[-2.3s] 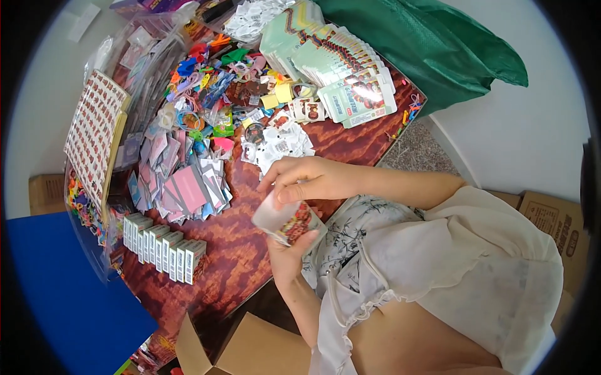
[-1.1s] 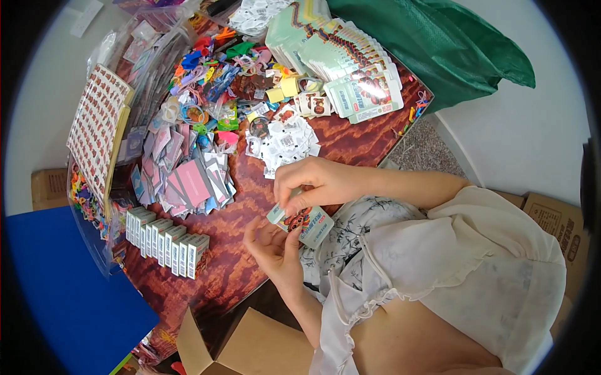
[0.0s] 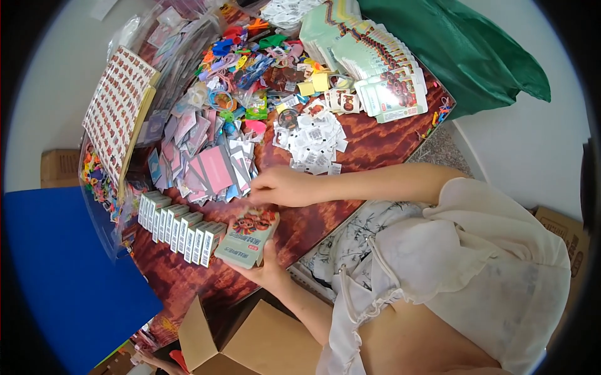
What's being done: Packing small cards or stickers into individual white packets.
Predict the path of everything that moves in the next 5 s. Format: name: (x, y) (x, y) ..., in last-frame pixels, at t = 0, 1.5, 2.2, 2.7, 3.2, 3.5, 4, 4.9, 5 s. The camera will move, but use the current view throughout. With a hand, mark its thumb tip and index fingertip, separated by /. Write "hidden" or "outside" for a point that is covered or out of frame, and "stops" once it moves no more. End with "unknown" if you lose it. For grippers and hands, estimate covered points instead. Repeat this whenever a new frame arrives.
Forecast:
small printed green carton: (248, 236) (264, 231) (255, 236) (252, 236) (256, 237) (268, 225) (264, 234) (269, 225) (271, 224)
blue-bordered card: hidden (261, 199) (255, 226) (252, 228) (257, 230) (269, 220) stops
blue card with pink back: (215, 170) (215, 170) (210, 171) (219, 146) (224, 169) stops
left hand: (269, 237)/(216, 238) (283, 230)/(242, 222) (278, 230)/(239, 229) (274, 231)/(236, 231) (276, 234)/(240, 233) (287, 223)/(249, 217) (288, 230)/(247, 220) (289, 226)/(250, 218) (290, 224)/(252, 215)
right hand: (255, 209)/(254, 205) (272, 184)/(277, 182) (248, 189)/(225, 178) (232, 138)/(235, 136) (279, 125)/(280, 123) (334, 123)/(336, 121) (282, 111)/(281, 110) (291, 120)/(292, 115) (288, 119)/(288, 115)

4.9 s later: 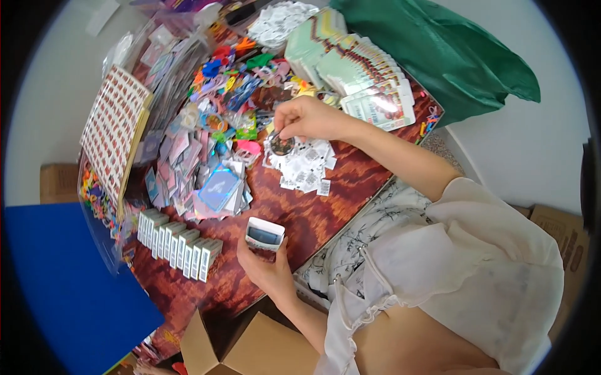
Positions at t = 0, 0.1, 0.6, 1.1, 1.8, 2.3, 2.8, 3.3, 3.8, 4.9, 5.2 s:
small printed green carton: (264, 240) (266, 240) (269, 238) (260, 237) (267, 240) (260, 242) (267, 231) (263, 233) (263, 234) (286, 221) (278, 233)
blue-bordered card: (264, 236) (266, 235) (263, 234) (260, 232) (266, 238) (254, 233) (267, 225) (263, 228) (264, 229) (286, 214) (270, 219)
small white barcode tag: hidden hidden hidden hidden hidden hidden hidden hidden (327, 140) (289, 179) hidden
left hand: (283, 241)/(246, 234) (284, 239)/(247, 232) (287, 235)/(252, 230) (281, 235)/(242, 234) (288, 236)/(247, 231) (282, 237)/(245, 237) (286, 232)/(248, 228) (285, 235)/(246, 228) (285, 235)/(246, 229) (307, 221)/(267, 216) (299, 226)/(261, 226)
right hand: (281, 139)/(282, 134) (277, 139)/(278, 134) (272, 223)/(271, 219) (256, 147)/(253, 145) (249, 155)/(254, 154) (274, 238)/(275, 235) (310, 147)/(309, 139) (316, 128)/(315, 128) (318, 148)/(320, 146) (281, 193)/(280, 189) (282, 216)/(276, 209)

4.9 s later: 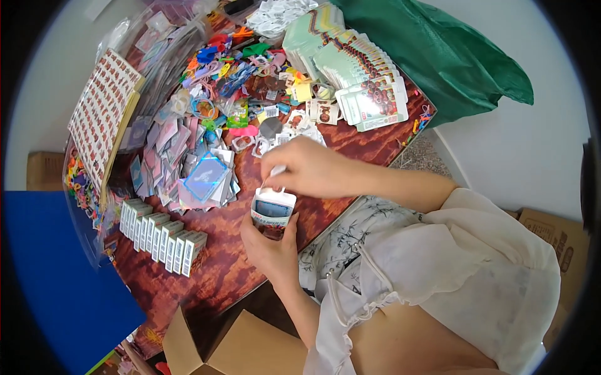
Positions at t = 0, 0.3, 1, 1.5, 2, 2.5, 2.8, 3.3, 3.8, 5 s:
small printed green carton: (272, 217) (264, 228) (255, 223) (270, 216) (280, 217) (286, 220) (291, 220) (296, 225) (298, 229) (204, 260)
blue-bordered card: (272, 209) (256, 214) (251, 216) (253, 211) (264, 206) hidden hidden hidden hidden hidden
left hand: (294, 216)/(253, 211) (286, 222)/(246, 221) (283, 218)/(241, 219) (280, 222)/(246, 218) (276, 228)/(247, 214) (285, 228)/(248, 217) (289, 228)/(251, 216) (292, 229)/(263, 213) (291, 230)/(267, 214) (209, 257)/(180, 271)
right hand: (269, 185)/(268, 181) (269, 210)/(263, 202) (270, 228)/(260, 219) (267, 201)/(263, 193) (275, 204)/(276, 198) (276, 211)/(275, 206) (275, 204)/(276, 200) (292, 211)/(288, 207) (285, 214)/(283, 211) (378, 120)/(371, 89)

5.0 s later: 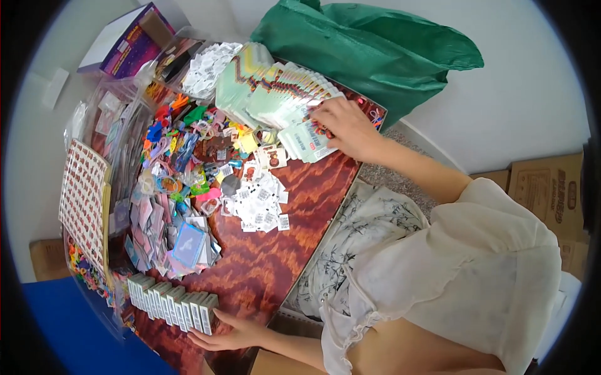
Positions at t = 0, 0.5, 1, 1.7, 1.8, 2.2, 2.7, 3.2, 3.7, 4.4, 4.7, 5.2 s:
small printed green carton: (314, 132) (296, 191) (274, 267) (273, 255) (277, 256) (281, 263) (281, 264) (273, 264) (283, 266) (291, 268) (286, 271) (232, 294)
left hand: (212, 310)/(191, 328) (325, 261)/(294, 233) (291, 265)/(272, 248) (275, 267)/(246, 257) (278, 266)/(252, 257) (282, 268)/(246, 261) (285, 270)/(248, 261) (281, 276)/(249, 267) (286, 273)/(250, 268) (292, 272)/(256, 262) (287, 273)/(252, 262) (266, 275)/(209, 283)
right hand: (330, 141)/(314, 114) (314, 274)/(304, 271) (274, 259)/(266, 256) (272, 242)/(269, 232) (276, 243)/(268, 237) (276, 256)/(268, 250) (269, 249)/(272, 245) (285, 254)/(258, 240) (276, 247)/(261, 243) (278, 247)/(280, 244) (289, 252)/(278, 250) (237, 263)/(236, 263)

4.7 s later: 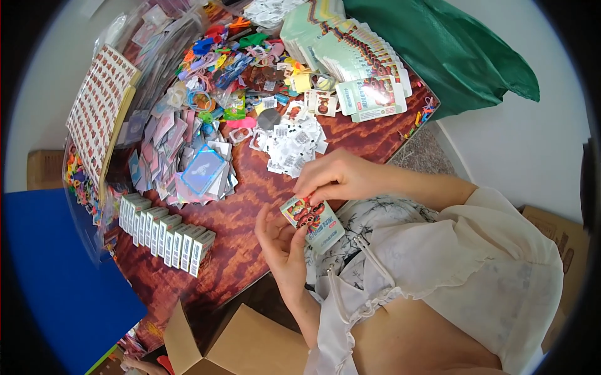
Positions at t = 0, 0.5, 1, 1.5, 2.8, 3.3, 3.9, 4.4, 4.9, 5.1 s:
small printed green carton: (313, 222) (247, 232) (256, 225) (270, 222) (259, 209) (262, 214) (260, 214) (262, 211) (261, 214) (267, 218)
blue card with pink back: (203, 170) (203, 170) (206, 154) (279, 196) (262, 199) (263, 206) (261, 204) (264, 202) (262, 204) (270, 207)
round gray disc: (269, 119) (269, 119) (269, 119) (269, 119) (269, 119) (269, 119) (269, 119) (275, 119) (264, 117) (267, 190)
small clear-edged sticker: (260, 142) (260, 142) (260, 142) (260, 142) (260, 142) (249, 163) hidden hidden hidden hidden
left hand: (303, 228)/(270, 206) (281, 224)/(216, 217) (273, 231)/(233, 220) (282, 230)/(245, 216) (276, 218)/(240, 206) (277, 223)/(240, 214) (278, 220)/(239, 211) (278, 218)/(241, 206) (280, 220)/(240, 209) (286, 224)/(250, 206)
right hand: (315, 205)/(304, 200) (254, 202)/(251, 202) (219, 150)/(213, 139) (274, 186)/(270, 179) (264, 151)/(266, 148) (254, 160)/(253, 152) (256, 162)/(250, 158) (277, 121)/(273, 109) (270, 115)/(267, 113) (286, 192)/(280, 191)

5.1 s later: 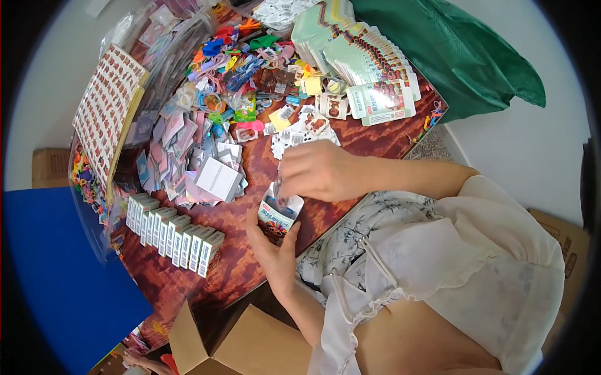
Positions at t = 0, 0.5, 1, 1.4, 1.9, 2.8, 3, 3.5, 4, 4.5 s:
small printed green carton: (276, 219) (274, 218) (271, 217) (273, 215) (277, 217) (326, 167) (302, 193) (261, 221) (274, 216) (273, 222)
blue card with pink back: (280, 208) (276, 208) (273, 208) (274, 205) (279, 209) (332, 159) (305, 185) (260, 214) (275, 208) hidden
small white picture sticker: hidden hidden hidden hidden hidden (310, 108) (306, 115) (298, 129) (299, 121) (272, 203)
left hand: (295, 225)/(260, 207) (297, 226)/(259, 206) (289, 226)/(251, 212) (289, 224)/(252, 210) (287, 229)/(254, 212) (339, 189)/(310, 152) (321, 213)/(286, 180) (283, 233)/(247, 216) (295, 225)/(258, 209) (297, 217)/(255, 211)
right hand: (297, 195)/(291, 193) (289, 220)/(281, 212) (322, 119)/(321, 115) (301, 144)/(295, 135) (314, 122)/(314, 121) (330, 101)/(328, 99) (290, 114)/(290, 110) (298, 136)/(296, 133) (297, 132)/(296, 124) (280, 205)/(267, 197)

